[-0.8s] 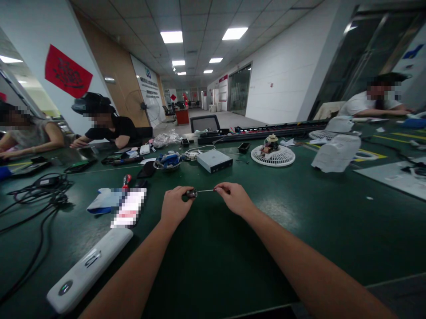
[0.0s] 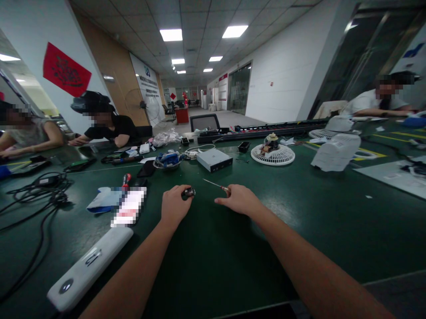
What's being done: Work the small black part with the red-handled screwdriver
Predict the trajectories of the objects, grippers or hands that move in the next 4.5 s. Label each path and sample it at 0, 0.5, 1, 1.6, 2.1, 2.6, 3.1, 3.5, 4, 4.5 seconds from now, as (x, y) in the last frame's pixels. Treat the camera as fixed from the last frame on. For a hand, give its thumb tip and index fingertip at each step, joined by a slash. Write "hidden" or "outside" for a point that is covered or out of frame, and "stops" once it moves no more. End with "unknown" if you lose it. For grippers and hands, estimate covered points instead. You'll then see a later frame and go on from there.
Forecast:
red-handled screwdriver: (224, 188) (227, 203) (225, 182) (215, 191) (219, 189) (216, 189) (218, 187) (219, 190) (219, 191) (210, 191)
small black part: (188, 192) (189, 194) (193, 196) (200, 202) (200, 204) (202, 202) (187, 192) (193, 196) (194, 197) (186, 190)
left hand: (191, 195)/(191, 188) (192, 197)/(192, 189) (197, 200)/(198, 192) (204, 207)/(207, 198) (205, 208)/(209, 199) (206, 207)/(209, 198) (192, 196)/(190, 189) (197, 200)/(198, 192) (197, 200)/(200, 191) (191, 192)/(188, 186)
right hand: (216, 201)/(228, 201) (240, 229)/(236, 216) (218, 195)/(217, 193) (209, 203)/(214, 202) (210, 203)/(214, 201) (207, 201)/(215, 202) (218, 190)/(212, 186) (219, 190)/(213, 191) (220, 190)/(215, 191) (208, 204)/(212, 200)

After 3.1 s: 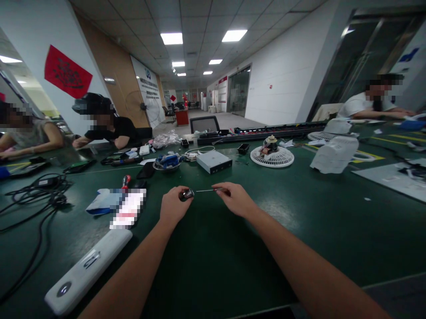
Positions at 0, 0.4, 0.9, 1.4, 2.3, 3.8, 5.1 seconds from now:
red-handled screwdriver: (217, 189) (218, 191) (218, 192) (210, 193) (219, 189) (215, 190) (219, 194)
small black part: (186, 194) (193, 198) (193, 199) (185, 191) (199, 202) (185, 194) (193, 198)
left hand: (191, 197)/(189, 190) (197, 202)/(198, 193) (197, 202)/(199, 193) (190, 193)/(187, 187) (205, 207)/(206, 196) (192, 198)/(190, 190) (197, 202)/(197, 193)
right hand: (218, 192)/(211, 188) (218, 192)/(213, 192) (219, 192)/(214, 193) (207, 205)/(212, 202) (208, 199)/(217, 199) (217, 191)/(210, 189) (218, 193)/(214, 196)

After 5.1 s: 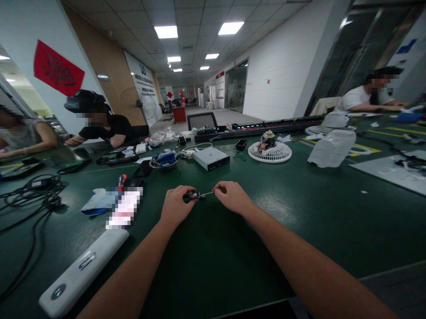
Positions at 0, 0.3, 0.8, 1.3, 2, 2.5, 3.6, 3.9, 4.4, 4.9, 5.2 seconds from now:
red-handled screwdriver: (216, 191) (215, 188) (205, 195) (210, 189) (215, 187) (210, 186) (217, 188) (216, 189) (219, 189) (204, 196) (211, 188)
small black part: (191, 196) (183, 189) (183, 190) (196, 200) (199, 205) (195, 192) (190, 194) (191, 194) (189, 194) (184, 194) (194, 198)
tiny gray metal cap: (202, 197) (200, 196) (202, 202) (203, 199) hidden hidden hidden hidden (202, 210) (203, 201) (204, 197)
left hand: (194, 199)/(195, 190) (189, 190)/(186, 183) (188, 193)/(186, 186) (200, 205)/(203, 196) (204, 208)/(207, 201) (197, 198)/(198, 189) (193, 198)/(195, 190) (194, 198)/(195, 190) (193, 198)/(194, 190) (188, 196)/(188, 190) (198, 203)/(199, 193)
right hand: (215, 190)/(212, 193) (212, 189)/(214, 196) (205, 205)/(205, 202) (206, 200)/(209, 198) (205, 206)/(209, 198) (207, 187)/(211, 196) (214, 187)/(211, 189) (214, 187)/(211, 191) (215, 185)/(220, 195) (203, 209)/(203, 205) (205, 198)/(209, 195)

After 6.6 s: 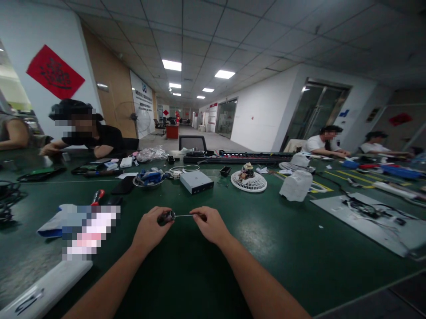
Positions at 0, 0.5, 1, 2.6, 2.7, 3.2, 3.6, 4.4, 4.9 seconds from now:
red-handled screwdriver: (194, 214) (195, 216) (196, 218) (202, 204) (203, 200) (207, 204) (207, 205) (197, 217) (196, 227)
small black part: (166, 217) (169, 222) (172, 223) (235, 306) (204, 233) (191, 227) (185, 225) (187, 234) (187, 239)
left hand: (171, 221)/(172, 212) (173, 225)/(177, 216) (173, 225)/(178, 216) (220, 280)/(232, 262) (211, 231)/(214, 221) (191, 226)/(192, 225) (189, 223)/(187, 226) (193, 236)/(187, 236) (193, 237)/(191, 239)
right hand: (195, 215)/(189, 214) (195, 217)/(189, 216) (195, 217)/(192, 220) (194, 221)/(199, 216) (196, 219)/(202, 217) (192, 219)/(205, 216) (191, 220)/(205, 218) (188, 233)/(196, 230) (191, 234)/(198, 234)

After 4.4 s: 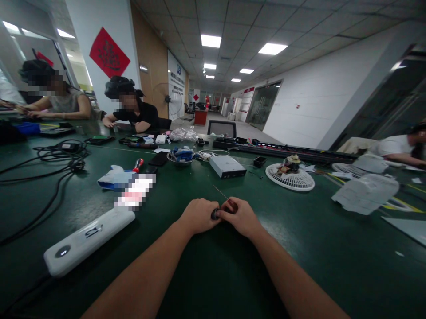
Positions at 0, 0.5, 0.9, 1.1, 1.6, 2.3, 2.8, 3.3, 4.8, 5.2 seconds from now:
red-handled screwdriver: (228, 200) (226, 209) (220, 209) (226, 201) (229, 201) (221, 210) (221, 211) (221, 212) (232, 205) (218, 206)
small black part: (214, 214) (215, 219) (214, 213) (203, 203) (201, 203) (204, 210) (207, 218) (200, 217) (200, 215) (207, 211)
left hand: (221, 218)/(214, 216) (221, 219)/(218, 220) (215, 214)/(212, 213) (209, 204)/(202, 207) (205, 202)/(200, 206) (205, 206)/(200, 211) (205, 211)/(202, 216) (202, 210)/(198, 216) (201, 208)/(199, 215) (210, 211)/(206, 214)
right hand: (217, 213)/(225, 213) (219, 215)/(226, 217) (217, 211)/(227, 219) (224, 201)/(223, 208) (226, 202)/(223, 204) (218, 209)/(213, 213) unknown

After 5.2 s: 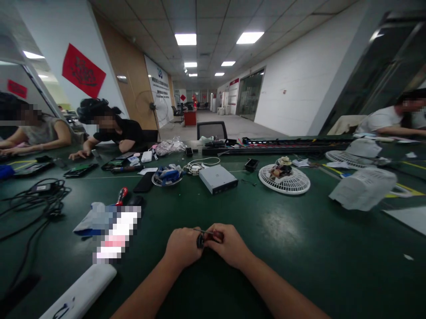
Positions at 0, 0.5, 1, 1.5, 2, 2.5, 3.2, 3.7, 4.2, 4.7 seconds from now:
red-handled screwdriver: (210, 235) (208, 232) (218, 230) (215, 237) (213, 243) (213, 245) (212, 245) (224, 224) (225, 225) (215, 242)
small black part: (200, 240) (200, 248) (182, 236) (187, 238) (191, 242) (191, 244) (191, 242) (187, 237) (190, 242) (202, 256)
left hand: (203, 240)/(199, 244) (202, 248)/(201, 248) (189, 234)/(184, 240) (192, 237)/(187, 244) (194, 240)/(189, 246) (194, 240)/(189, 247) (192, 240)/(188, 244) (191, 235)/(185, 240) (195, 240)/(189, 245) (205, 258)/(203, 256)
right hand: (205, 244)/(206, 240) (206, 248)/(207, 245) (218, 234)/(211, 231) (214, 240)/(209, 239) (210, 246)/(206, 247) (210, 245)/(205, 249) (207, 245)/(205, 249) (215, 239)/(225, 236) (213, 239)/(210, 237) (207, 255)/(215, 255)

